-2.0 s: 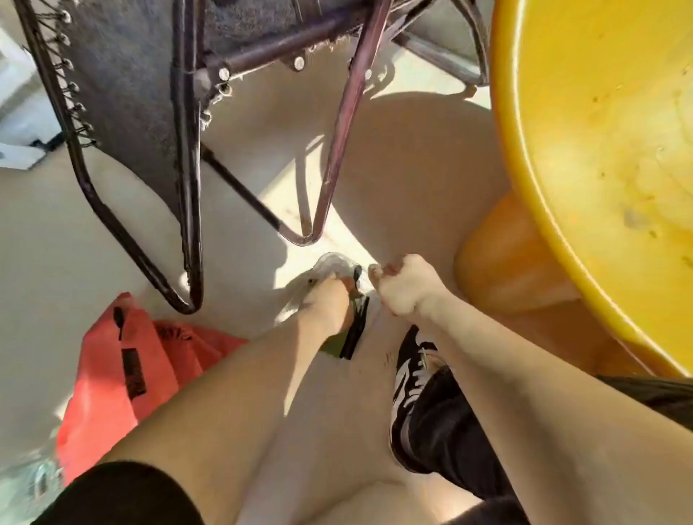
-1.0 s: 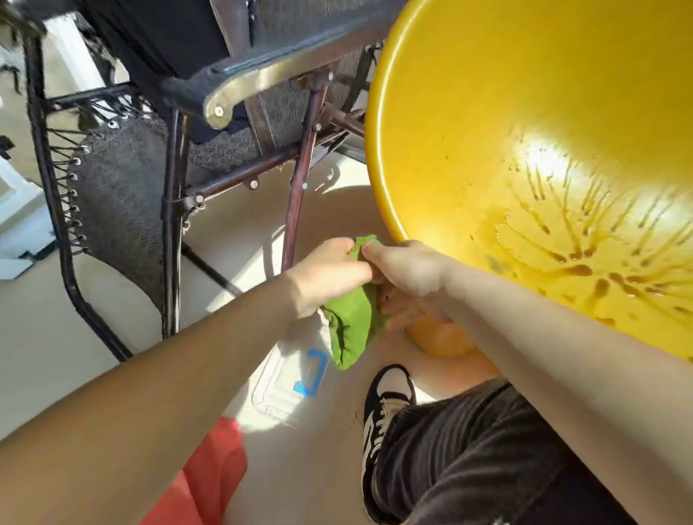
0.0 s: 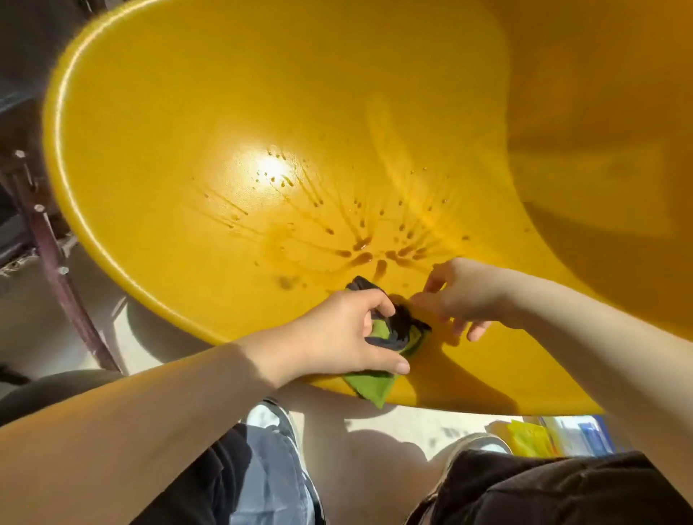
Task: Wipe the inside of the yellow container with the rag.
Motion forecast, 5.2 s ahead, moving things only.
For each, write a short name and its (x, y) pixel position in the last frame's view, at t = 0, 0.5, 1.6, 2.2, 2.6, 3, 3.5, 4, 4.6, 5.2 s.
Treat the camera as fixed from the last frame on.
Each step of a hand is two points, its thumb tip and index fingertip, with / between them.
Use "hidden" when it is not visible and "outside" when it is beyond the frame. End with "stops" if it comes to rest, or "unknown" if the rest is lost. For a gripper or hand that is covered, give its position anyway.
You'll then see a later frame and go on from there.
green rag with dark trim: (386, 342) (354, 319) (379, 261) (248, 248) (234, 284) (186, 263) (176, 191) (187, 107) (235, 162) (251, 199)
left hand: (409, 370)/(397, 320) (334, 289)/(320, 252) (389, 287)/(403, 262) (276, 270)/(285, 248) (256, 271)/(260, 282) (182, 197)/(202, 181) (136, 170)/(157, 146) (126, 163)/(146, 125) (182, 176)/(200, 144) (232, 175)/(244, 137)
right hand: (410, 300)/(428, 312) (393, 288)/(410, 299) (402, 236)/(413, 253) (332, 250)/(345, 258) (264, 281)/(257, 259) (227, 281)/(229, 260) (194, 205)/(208, 193) (178, 91)/(196, 85) (250, 166)/(254, 154) (266, 217)/(267, 201)

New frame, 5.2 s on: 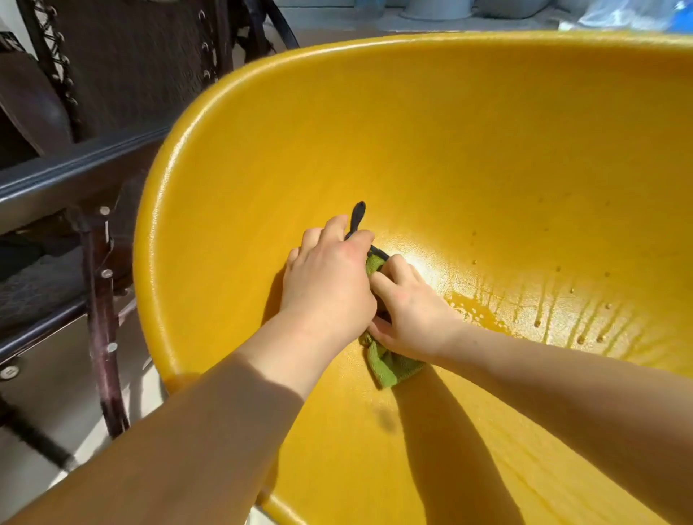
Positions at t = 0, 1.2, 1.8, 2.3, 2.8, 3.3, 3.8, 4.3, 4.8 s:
green rag with dark trim: (384, 319) (533, 142) (487, 375) (506, 324) outside (613, 376) outside outside outside
left hand: (347, 267)/(367, 220) (429, 254)/(433, 230) (413, 319)/(420, 305) (436, 338)/(443, 329) (559, 449)/(557, 432) (536, 389)/(542, 390) outside outside (641, 411)/(650, 349)
right hand: (367, 315)/(372, 295) (534, 164)/(554, 139) (482, 382)/(485, 364) (506, 350)/(510, 326) outside/(684, 520) (587, 388)/(597, 366) outside outside outside

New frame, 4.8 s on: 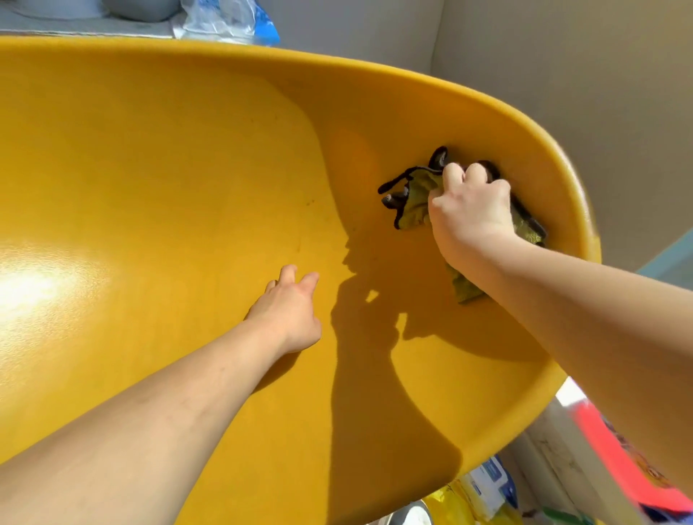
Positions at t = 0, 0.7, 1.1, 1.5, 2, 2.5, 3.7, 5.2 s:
green rag with dark trim: (455, 214) (463, 266) (405, 179) (281, 284) (345, 146) (303, 92) (208, 313) (169, 430)
left hand: (310, 316)/(313, 271) (334, 321)/(338, 279) (266, 295)/(260, 265) (251, 292)/(239, 263) (235, 244)/(239, 203) (208, 200)/(194, 128) (155, 331)/(174, 303) (213, 434)/(195, 386)
right hand: (452, 214)/(452, 197) (465, 262)/(459, 244) (409, 173)/(410, 153) (275, 286)/(283, 266) (346, 156)/(360, 136) (300, 94)/(316, 76) (171, 351)/(200, 321) (209, 359)/(220, 358)

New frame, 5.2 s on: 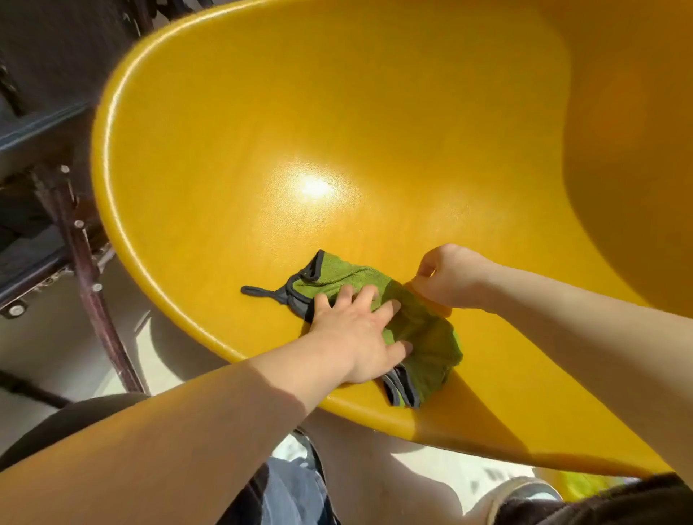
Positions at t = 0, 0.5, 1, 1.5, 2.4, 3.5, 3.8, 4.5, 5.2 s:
green rag with dark trim: (374, 323) (268, 290) (243, 251) (245, 105) (391, 89) (446, 256) (487, 111) (523, 145) outside
left hand: (410, 338)/(393, 298) (310, 320)/(303, 291) (274, 280)/(267, 252) (266, 146)/(260, 117) (413, 122)/(408, 91) (462, 259)/(461, 236) (499, 129)/(497, 101) (447, 140)/(459, 131) (563, 204)/(580, 179)
right hand: (415, 278)/(419, 281) (337, 278)/(353, 282) (323, 216)/(331, 224) (336, 161)/(338, 158) (452, 144)/(455, 129) (521, 227)/(529, 215) (546, 161)/(553, 144) (490, 175)/(477, 168) outside

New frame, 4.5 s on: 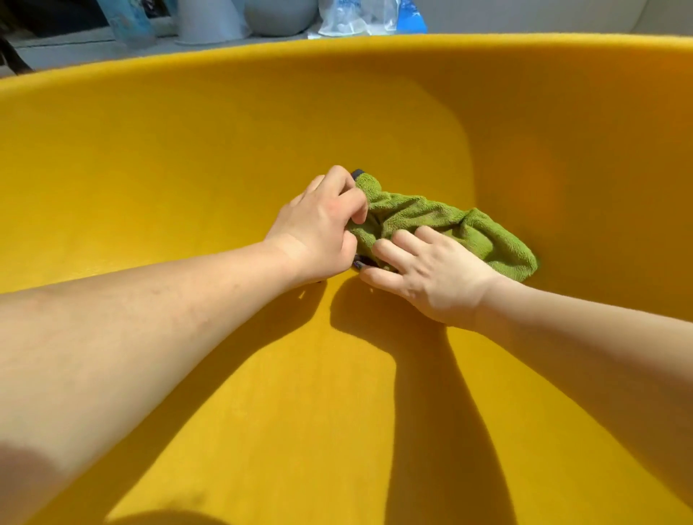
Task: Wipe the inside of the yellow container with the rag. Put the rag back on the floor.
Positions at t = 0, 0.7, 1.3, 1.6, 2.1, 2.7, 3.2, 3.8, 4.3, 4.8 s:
green rag with dark trim: (433, 229) outside outside (536, 318) (364, 485) outside outside outside outside outside
left hand: (341, 229)/(354, 218) (492, 317)/(505, 279) (407, 422)/(429, 389) (365, 375)/(379, 349) (267, 443)/(289, 443) (122, 402)/(293, 468) (246, 416)/(206, 416) (232, 508)/(178, 518) (260, 516)/(226, 485) outside/(267, 519)
right hand: (401, 266)/(387, 255) outside/(678, 170) outside/(402, 502) (540, 305)/(524, 255) (316, 506)/(328, 443) outside (305, 464)/(301, 421) (343, 505)/(328, 496) (351, 517)/(366, 477) outside/(344, 461)

